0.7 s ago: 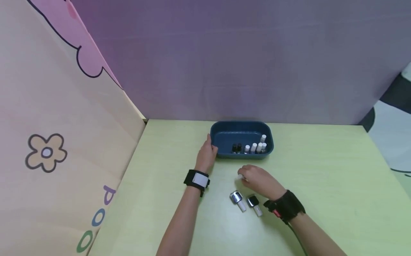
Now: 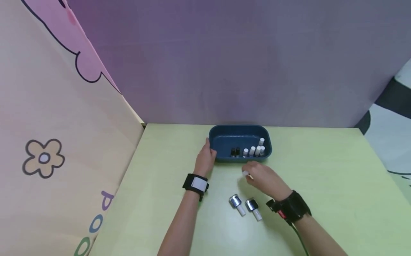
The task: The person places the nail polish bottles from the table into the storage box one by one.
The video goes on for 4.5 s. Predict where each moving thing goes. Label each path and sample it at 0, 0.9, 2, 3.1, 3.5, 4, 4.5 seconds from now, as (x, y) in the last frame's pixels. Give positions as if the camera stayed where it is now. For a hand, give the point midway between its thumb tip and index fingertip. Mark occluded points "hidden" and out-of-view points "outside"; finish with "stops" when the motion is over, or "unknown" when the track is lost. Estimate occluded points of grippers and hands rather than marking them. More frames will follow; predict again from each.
pale nail polish bottle with white cap: (245, 174) (248, 165) (255, 155) (259, 147) (259, 144) (259, 142) (259, 140)
right hand: (247, 176) (251, 166) (257, 155) (261, 147) (262, 144) (262, 142) (262, 140)

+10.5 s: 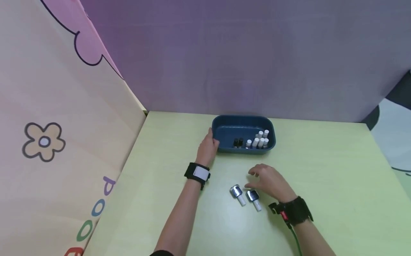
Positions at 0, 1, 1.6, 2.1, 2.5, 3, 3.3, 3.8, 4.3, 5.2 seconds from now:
dark square nail polish bottle with white cap: (254, 198) (253, 195) (255, 192) (255, 188) (252, 181) (255, 180) (257, 178) (259, 175) (259, 173) (263, 160)
right hand: (247, 182) (250, 189) (247, 183) (249, 188) (249, 184) (258, 182) (260, 179) (262, 176) (261, 175) (265, 160)

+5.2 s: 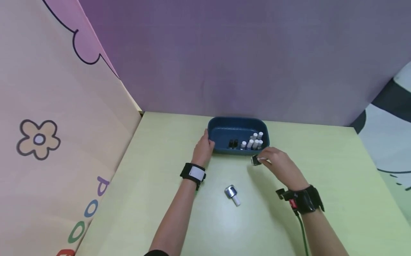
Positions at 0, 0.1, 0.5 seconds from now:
dark square nail polish bottle with white cap: (258, 160) (258, 158) (258, 151)
right hand: (259, 161) (259, 159) (260, 151)

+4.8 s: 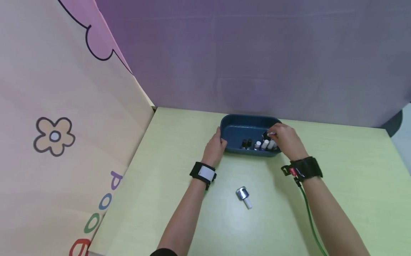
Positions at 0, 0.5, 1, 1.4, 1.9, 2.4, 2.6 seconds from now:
dark square nail polish bottle with white cap: (267, 135) (265, 136) (264, 137) (260, 139) (250, 140) stops
right hand: (269, 135) (267, 136) (267, 136) (267, 135) (260, 134) (247, 135) (245, 133)

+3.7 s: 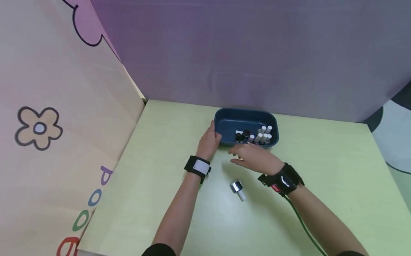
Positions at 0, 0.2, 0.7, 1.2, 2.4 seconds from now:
dark square nail polish bottle with white cap: (238, 189) (238, 189) (238, 189) (238, 188) (238, 178)
right hand: (231, 160) (230, 166) (230, 180) (235, 187) (238, 180)

